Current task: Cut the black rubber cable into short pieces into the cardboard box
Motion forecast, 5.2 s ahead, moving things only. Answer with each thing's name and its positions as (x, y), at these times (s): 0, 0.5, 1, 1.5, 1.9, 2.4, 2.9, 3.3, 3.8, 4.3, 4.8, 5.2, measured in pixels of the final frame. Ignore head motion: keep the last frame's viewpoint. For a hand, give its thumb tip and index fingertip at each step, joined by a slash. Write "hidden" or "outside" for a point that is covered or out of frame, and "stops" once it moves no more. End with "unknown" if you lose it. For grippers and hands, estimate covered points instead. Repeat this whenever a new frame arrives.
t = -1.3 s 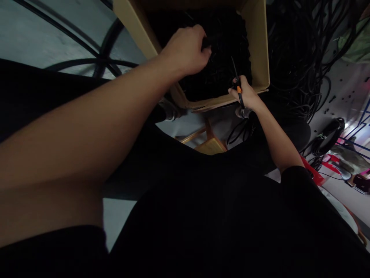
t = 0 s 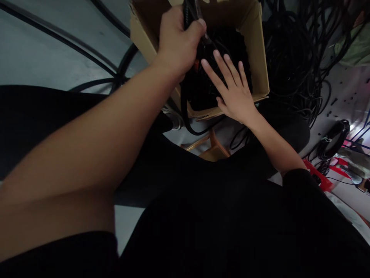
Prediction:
black scissors with orange band: (202, 39) (223, 60) (227, 73) (233, 84) (235, 84) (231, 89) (231, 94) (232, 94) (233, 94) (234, 93) (229, 95) (229, 91)
black rubber cable: (188, 17) (207, 46) (212, 61) (218, 70) (217, 66) (214, 70) (216, 79) (218, 80) (214, 77) (212, 72) (217, 81) (215, 78)
left hand: (201, 25)/(195, 30) (231, 48)/(212, 49) (242, 68)/(222, 64) (248, 79)/(228, 76) (228, 61)/(222, 69) (220, 73)/(220, 73) (221, 86)/(221, 88) (222, 87)/(220, 93) (222, 85)/(220, 87) (216, 84)/(213, 81) (225, 90)/(222, 93) (220, 84)/(216, 85)
right hand: (218, 100)/(197, 65) (243, 68)/(234, 78) (221, 77)/(223, 90) (220, 98)/(221, 102) (214, 82)/(223, 91) (216, 93)/(228, 101) (213, 98)/(229, 106) (214, 98)/(230, 103) (214, 100)/(235, 104) (214, 99)/(229, 104) (210, 104)/(225, 102) (209, 94)/(225, 97)

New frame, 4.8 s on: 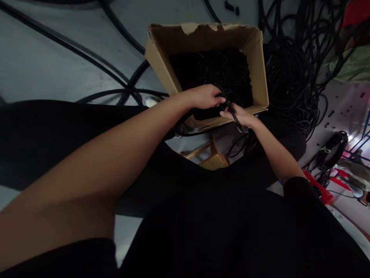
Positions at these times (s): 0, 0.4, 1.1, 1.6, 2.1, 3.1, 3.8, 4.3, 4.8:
black scissors with orange band: (231, 108) (230, 104) (236, 101) (232, 103) (232, 103) (233, 102) (230, 101) (231, 98) (233, 103)
black rubber cable: (220, 95) (218, 92) (210, 79) (216, 87) (216, 86) (215, 82) (217, 89) (215, 85) (215, 88)
left hand: (227, 104)/(224, 105) (223, 98)/(219, 98) (216, 86)/(217, 80) (225, 96)/(222, 90) (223, 94)/(221, 92) (226, 94)/(222, 85) (225, 97)/(226, 95) (223, 94)/(220, 86) (219, 97)/(220, 88)
right hand: (212, 116)/(226, 114) (212, 107)/(227, 110) (215, 103)/(231, 109) (214, 108)/(224, 109) unknown

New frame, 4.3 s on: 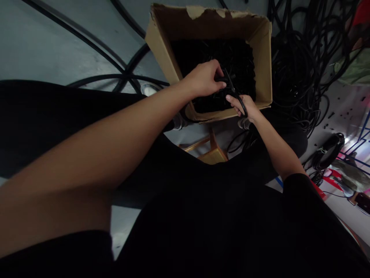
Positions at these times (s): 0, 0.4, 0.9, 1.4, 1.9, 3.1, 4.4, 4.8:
black scissors with orange band: (235, 93) (237, 98) (237, 101) (240, 96) (235, 96) (234, 95) (234, 93) (231, 93)
black rubber cable: (219, 78) (219, 81) (220, 88) (221, 76) (221, 81) (221, 83) (216, 74) (216, 75)
left hand: (227, 88)/(225, 79) (222, 90)/(224, 82) (225, 93)/(227, 89) (226, 85)/(230, 75) (227, 91)/(227, 83) (226, 90)/(229, 89) (224, 86)/(221, 75) (222, 86)/(221, 76)
right hand: (214, 93)/(230, 102) (217, 99)/(235, 107) (217, 105)/(234, 109) (219, 96)/(231, 104) (220, 107)/(228, 105) (213, 98)/(227, 100) (221, 102)/(229, 102) (214, 98)/(226, 103)

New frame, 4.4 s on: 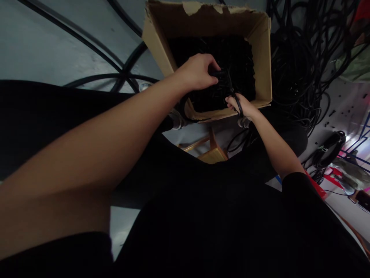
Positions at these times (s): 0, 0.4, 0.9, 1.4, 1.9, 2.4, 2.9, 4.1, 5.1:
black rubber cable: (214, 73) (214, 73) (217, 74) (220, 79) (222, 81) (218, 75) (216, 73) (219, 76) (217, 77)
left hand: (223, 84)/(219, 73) (221, 85)/(219, 74) (224, 85)/(220, 78) (228, 88)/(225, 83) (233, 93)/(225, 87) (233, 85)/(221, 81) (223, 83)/(220, 78) (229, 88)/(221, 79) (229, 86)/(224, 85)
right hand: (219, 101)/(228, 101) (213, 97)/(225, 102) (212, 93)/(226, 100) unknown

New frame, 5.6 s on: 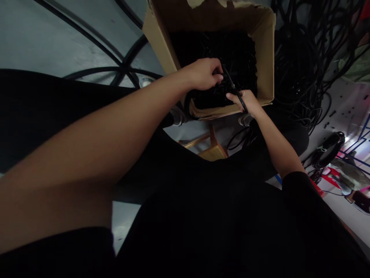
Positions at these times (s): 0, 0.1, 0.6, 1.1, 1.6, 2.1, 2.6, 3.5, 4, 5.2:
black rubber cable: (217, 72) (216, 71) (218, 67) (220, 72) (222, 72) (222, 75) stops
left hand: (218, 79)/(221, 76) (218, 78)/(221, 75) (222, 80)/(223, 70) (230, 85)/(222, 73) (228, 83)/(222, 78) (231, 86)/(230, 85) (229, 83)/(228, 84) (230, 82)/(229, 78) (226, 82)/(227, 82) (231, 84)/(221, 93)
right hand: (216, 93)/(231, 98) (217, 94)/(232, 99) (218, 94)/(228, 95) (216, 92)/(229, 97) (216, 95)/(230, 96) (218, 100)/(229, 99) (214, 101)/(229, 99) (214, 97)/(227, 100) (212, 99)/(226, 100) (219, 96)/(230, 99)

